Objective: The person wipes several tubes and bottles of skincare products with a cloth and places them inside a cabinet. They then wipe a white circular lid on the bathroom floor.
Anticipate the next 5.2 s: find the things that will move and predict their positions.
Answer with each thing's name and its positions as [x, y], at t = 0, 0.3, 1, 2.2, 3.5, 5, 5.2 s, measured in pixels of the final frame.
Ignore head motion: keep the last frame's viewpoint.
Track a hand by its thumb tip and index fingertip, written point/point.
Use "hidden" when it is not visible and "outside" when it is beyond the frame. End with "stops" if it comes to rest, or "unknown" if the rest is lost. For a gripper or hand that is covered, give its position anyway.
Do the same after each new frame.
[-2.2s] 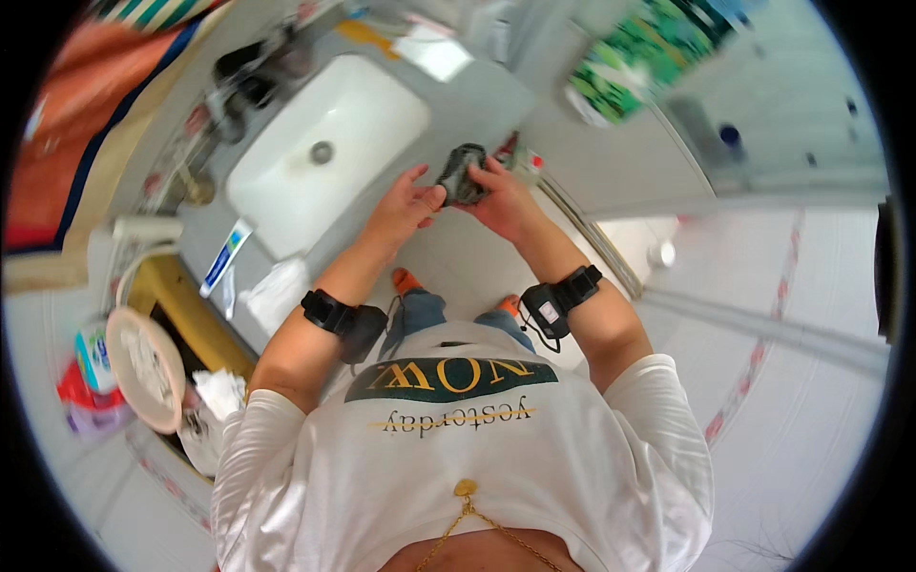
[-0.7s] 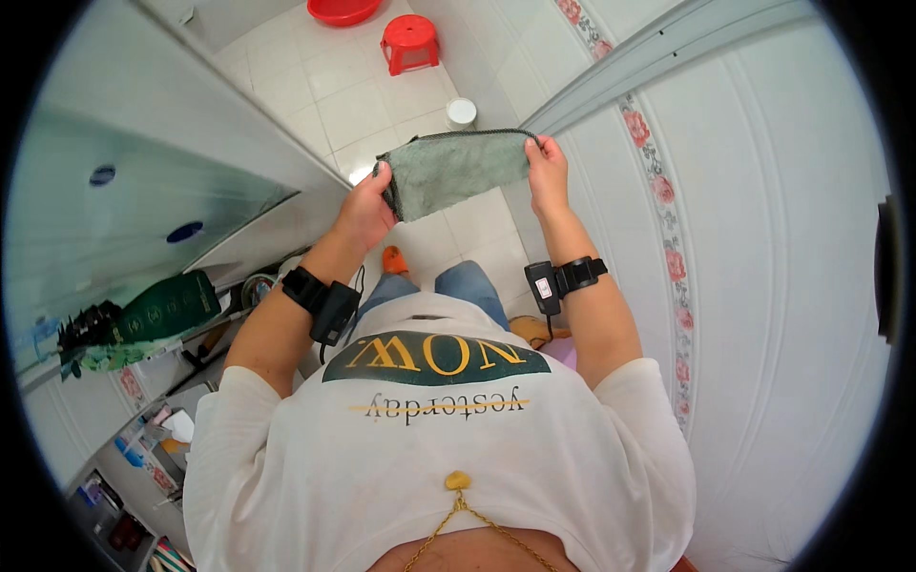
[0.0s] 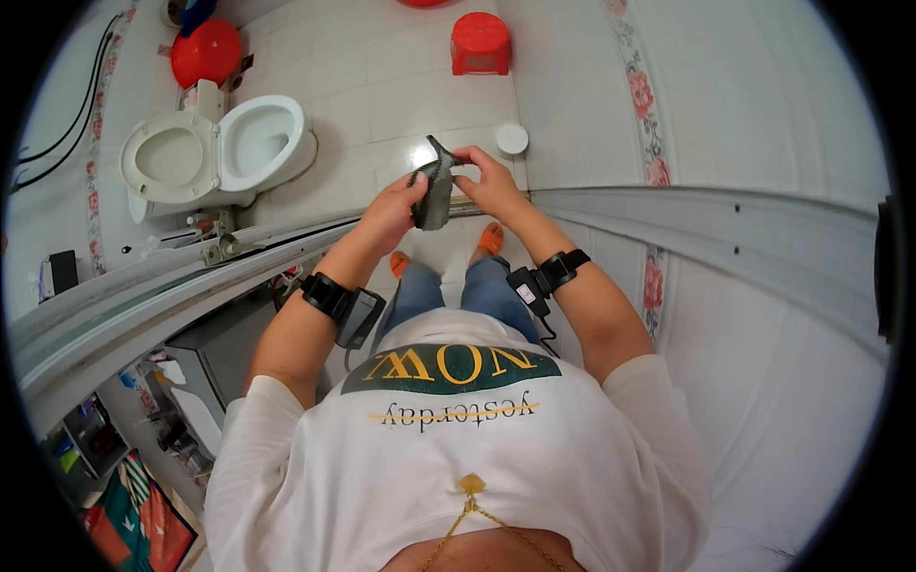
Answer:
gray-green cleaning cloth: [434, 187] [429, 151] [431, 153] [435, 180] [436, 171] [445, 164] [445, 163]
white circular lid: [512, 137] [512, 137] [512, 137] [523, 142] [491, 167] hidden [477, 171]
left hand: [421, 172]/[438, 176] [391, 144]/[415, 145] [420, 158]/[437, 150] [419, 174]/[435, 169] [421, 165]/[435, 160] [436, 152]/[454, 149] [438, 156]/[453, 152]
right hand: [462, 179]/[456, 152] [480, 163]/[480, 153] [439, 170]/[435, 156] [530, 158]/[523, 167] [507, 176]/[510, 185] [462, 154]/[464, 150] [449, 166]/[450, 156]

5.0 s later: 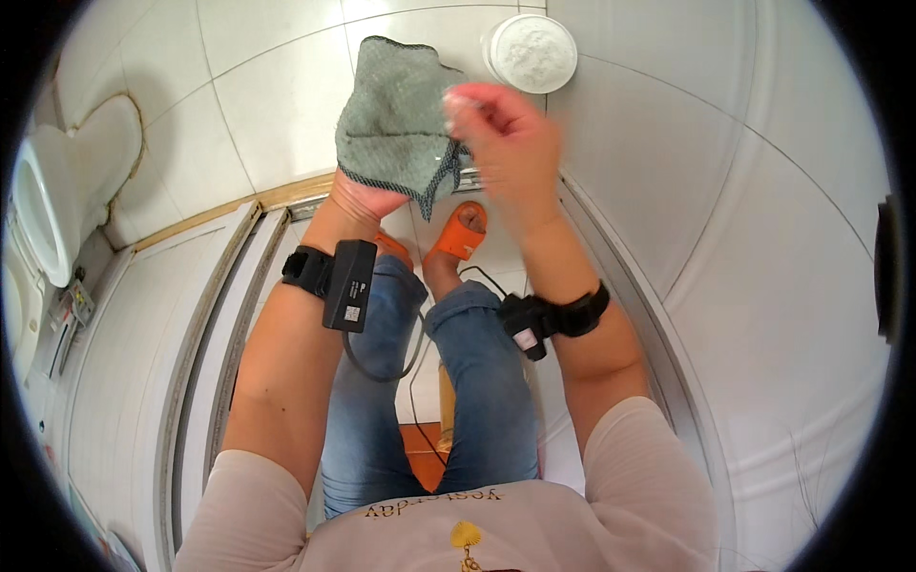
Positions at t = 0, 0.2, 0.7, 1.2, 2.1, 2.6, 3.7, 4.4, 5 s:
gray-green cleaning cloth: [399, 123] [402, 123] [398, 150] [401, 157] [403, 182] [375, 180] [386, 196] [376, 211] [365, 280]
white circular lid: hidden [462, 121] [462, 121] [462, 121] [462, 121] [462, 121] [530, 60] [519, 62] [483, 78]
left hand: [376, 96]/[421, 82] [382, 104]/[423, 93] [401, 132]/[420, 132] [414, 152]/[421, 154] [405, 160]/[425, 162] [367, 155]/[381, 151] [375, 173]/[393, 163] [361, 172]/[389, 159] [264, 249]/[363, 218]
right hand: [458, 106]/[458, 93] [422, 145]/[423, 116] [407, 219]/[405, 203] [412, 235]/[412, 217] [458, 151]/[439, 185] [471, 120]/[476, 126] [534, 92]/[532, 109] [474, 63]/[516, 36] [450, 54]/[331, 70]

